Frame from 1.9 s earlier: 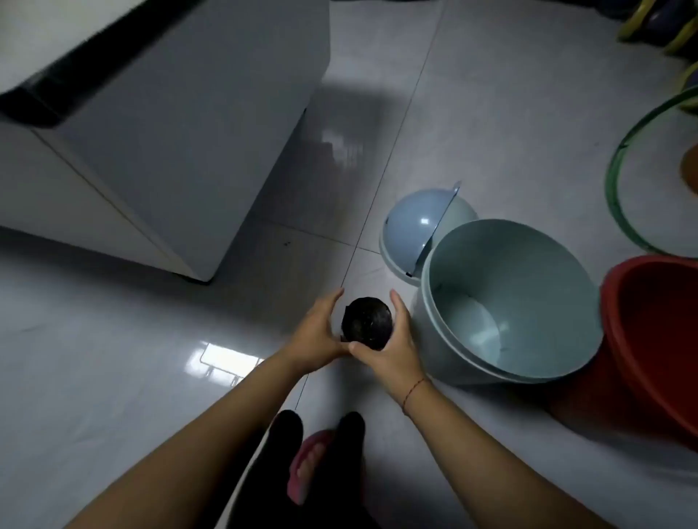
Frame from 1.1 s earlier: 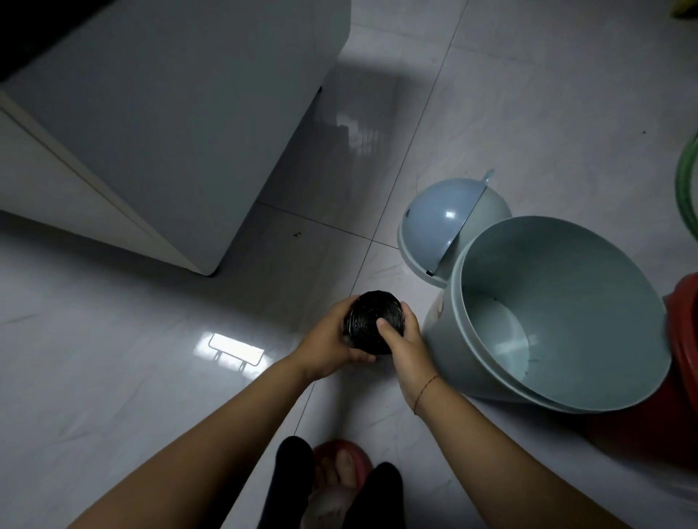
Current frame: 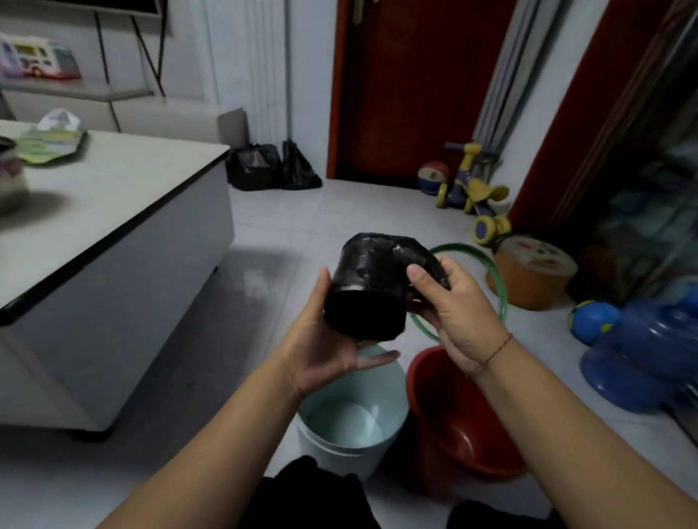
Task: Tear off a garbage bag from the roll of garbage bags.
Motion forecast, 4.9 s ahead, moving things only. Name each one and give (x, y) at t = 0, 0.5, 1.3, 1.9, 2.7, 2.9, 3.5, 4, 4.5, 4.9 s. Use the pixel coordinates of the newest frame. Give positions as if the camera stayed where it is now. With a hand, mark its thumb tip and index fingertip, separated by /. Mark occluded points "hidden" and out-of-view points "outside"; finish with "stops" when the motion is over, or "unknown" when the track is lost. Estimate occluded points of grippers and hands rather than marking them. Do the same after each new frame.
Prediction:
roll of black garbage bags: (369, 289) (352, 286) (322, 299) (340, 288) (395, 296) (395, 301) (360, 320) (344, 308) (357, 318) (360, 309)
black garbage bag: (428, 267) (436, 253) (444, 261) (437, 272) (446, 294) (451, 281) (449, 284) (455, 281) (472, 290) (485, 304)
left hand: (331, 267)/(388, 286) (293, 265)/(376, 273) (272, 279)/(345, 278) (311, 276)/(362, 274) (423, 298)/(393, 268) (376, 269)/(411, 286) (322, 275)/(386, 266) (295, 266)/(374, 265) (327, 276)/(376, 268) (357, 274)/(379, 272)
right hand: (410, 269)/(407, 264) (446, 264)/(434, 247) (513, 262)/(511, 251) (529, 261)/(469, 283) (430, 285)/(423, 277) (439, 276)/(431, 263) (481, 261)/(482, 251) (505, 259)/(507, 253) (528, 269)/(530, 263) (543, 285)/(540, 290)

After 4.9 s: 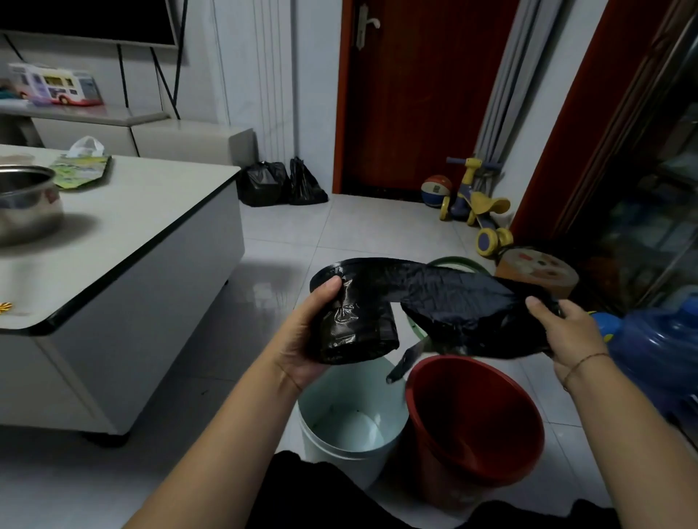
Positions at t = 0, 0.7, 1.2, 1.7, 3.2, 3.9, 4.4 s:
roll of black garbage bags: (351, 319) (387, 311) (386, 315) (403, 301) (401, 321) (389, 323) (396, 330)
black garbage bag: (474, 314) (498, 371) (494, 365) (471, 372) (458, 398) (448, 387) (455, 381)
left hand: (348, 289)/(371, 287) (397, 285)/(409, 289) (390, 285)/(410, 286) (388, 263)/(424, 275) (418, 276)/(403, 278) (418, 282)/(383, 278) (416, 285)/(383, 280)
right hand: (526, 297)/(525, 301) (470, 272)/(443, 285) (475, 260)/(441, 278) (452, 261)/(426, 275) (434, 272)/(427, 297) (429, 307)/(416, 328) (429, 318)/(406, 318)

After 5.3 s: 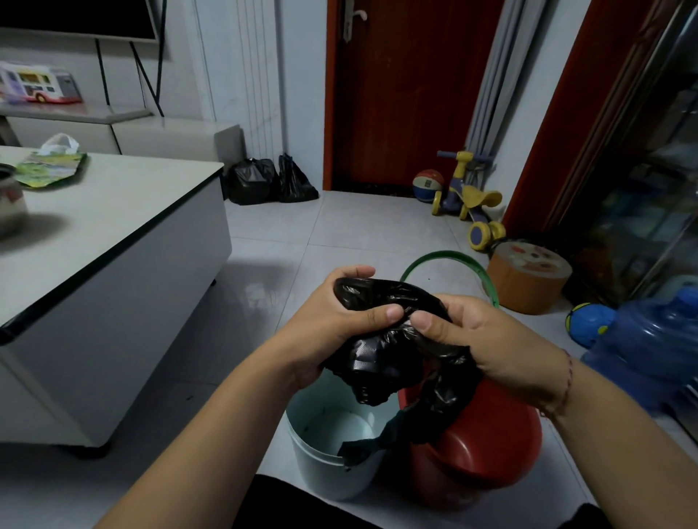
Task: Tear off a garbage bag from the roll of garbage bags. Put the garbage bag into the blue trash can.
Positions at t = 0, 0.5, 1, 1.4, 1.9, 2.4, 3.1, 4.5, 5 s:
roll of black garbage bags: (373, 344) (368, 355) (364, 372) (368, 360) (363, 362) (352, 306) (223, 396) (239, 459) (240, 466)
black garbage bag: (445, 387) (455, 413) (461, 436) (455, 425) (448, 414) (453, 362) (312, 387) (320, 391) (334, 354)
left hand: (396, 315)/(379, 268) (392, 324)/(389, 280) (396, 348)/(409, 303) (398, 297)/(407, 308) (404, 305)/(415, 294) (354, 266)/(358, 258) (232, 394)/(212, 374) (254, 486)/(216, 452) (286, 377)/(270, 345)
right hand: (412, 313)/(385, 315) (404, 336)/(390, 339) (435, 337)/(476, 357) (430, 284)/(433, 347) (448, 298)/(494, 348) (455, 248)/(459, 294) (294, 339)/(290, 333) (309, 339)/(308, 335) (340, 307)/(342, 300)

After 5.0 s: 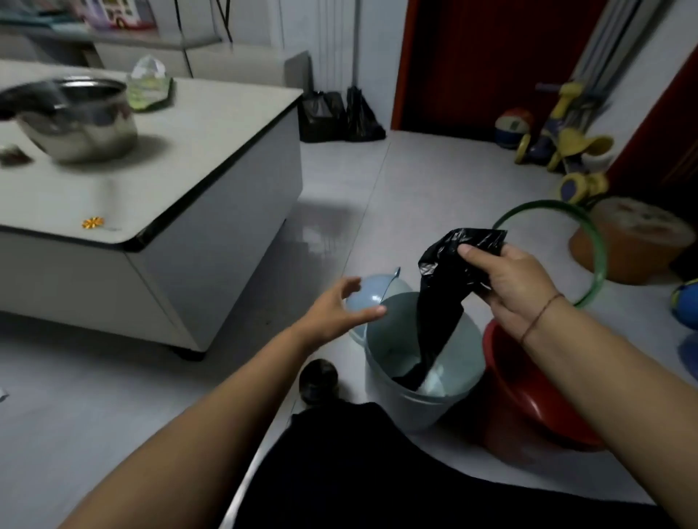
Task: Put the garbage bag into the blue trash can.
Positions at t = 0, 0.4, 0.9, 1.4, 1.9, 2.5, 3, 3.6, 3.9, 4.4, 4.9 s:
black garbage bag: (445, 294) (525, 261) (503, 238) (533, 300) (523, 318) (517, 301) (525, 302) (547, 245) (536, 250) (536, 258) (536, 266)
left hand: (384, 312)/(362, 280) (482, 284)/(488, 277) (491, 220)/(489, 237) (519, 285)/(506, 291) (511, 226)/(504, 244) (508, 239)/(517, 247) (528, 212)/(556, 253) (591, 261)/(579, 238) (524, 199)/(515, 215) (583, 182)/(534, 211) (445, 171)/(452, 199)
right hand: (457, 246)/(460, 238) (609, 141)/(607, 129) (501, 288)/(494, 280) (559, 239)/(539, 246) (542, 250)/(527, 261) (561, 240)/(539, 242) (571, 225)/(533, 240) (560, 228)/(535, 241) (568, 217)/(555, 275) (541, 227)/(538, 239) (652, 187)/(606, 206)

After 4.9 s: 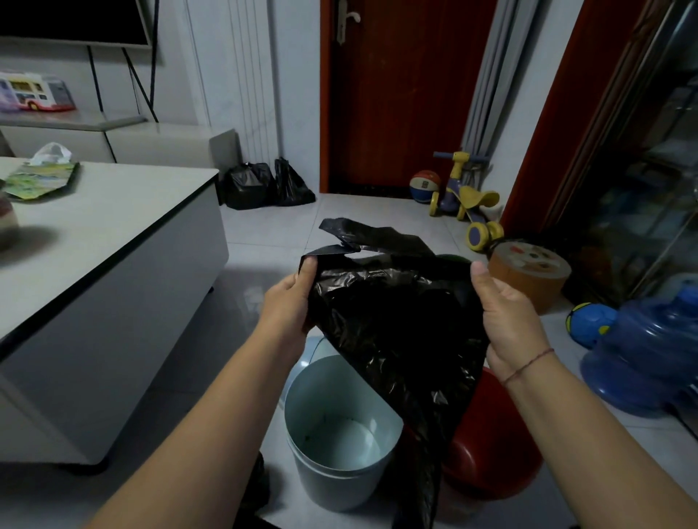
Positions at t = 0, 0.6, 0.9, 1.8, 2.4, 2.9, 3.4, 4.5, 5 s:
black garbage bag: (401, 333) (403, 358) (398, 350) (416, 350) (410, 350) (411, 359) (397, 375) (383, 292) (400, 310)
left hand: (316, 255)/(331, 276) (371, 281)/(366, 258) (318, 248)/(335, 258) (353, 304)/(359, 306) (340, 334)/(342, 297) (396, 320)/(394, 330) (399, 299)/(407, 312) (288, 256)/(304, 261) (323, 301)/(311, 301)
right hand: (468, 261)/(443, 276) (441, 272)/(445, 308) (460, 269)/(446, 302) (488, 266)/(477, 265) (484, 275)/(473, 266) (441, 279)/(423, 276) (382, 305)/(391, 309) (494, 274)/(483, 276) (509, 272)/(496, 277)

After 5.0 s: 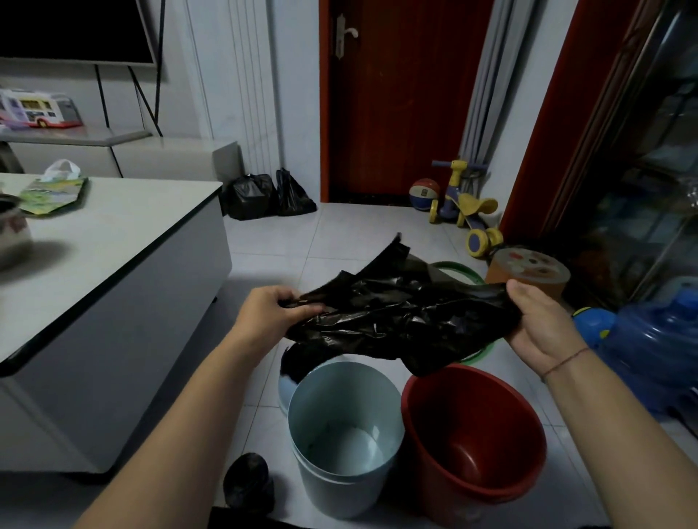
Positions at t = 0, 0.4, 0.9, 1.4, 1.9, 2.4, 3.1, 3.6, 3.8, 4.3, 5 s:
black garbage bag: (398, 316) (384, 339) (372, 336) (375, 340) (391, 336) (382, 341) (393, 337) (380, 342) (377, 338) (348, 390) (336, 403)
left hand: (324, 309)/(313, 309) (299, 321)/(292, 325) (267, 285)/(284, 300) (262, 283)/(285, 298) (306, 299)/(313, 304) (274, 274)/(298, 298) (311, 307)/(312, 317) (310, 308)/(309, 315) (304, 311)/(297, 313) (306, 401)/(309, 359) (304, 404)/(302, 354)
right hand: (503, 278)/(490, 284) (483, 302)/(471, 318) (464, 332)/(470, 329) (471, 310)/(453, 312) (508, 288)/(483, 296) (472, 321)/(461, 329) (499, 284)/(473, 298) (467, 313)/(455, 319) (458, 309)/(454, 314) (385, 362)/(404, 344) (319, 419)/(345, 361)

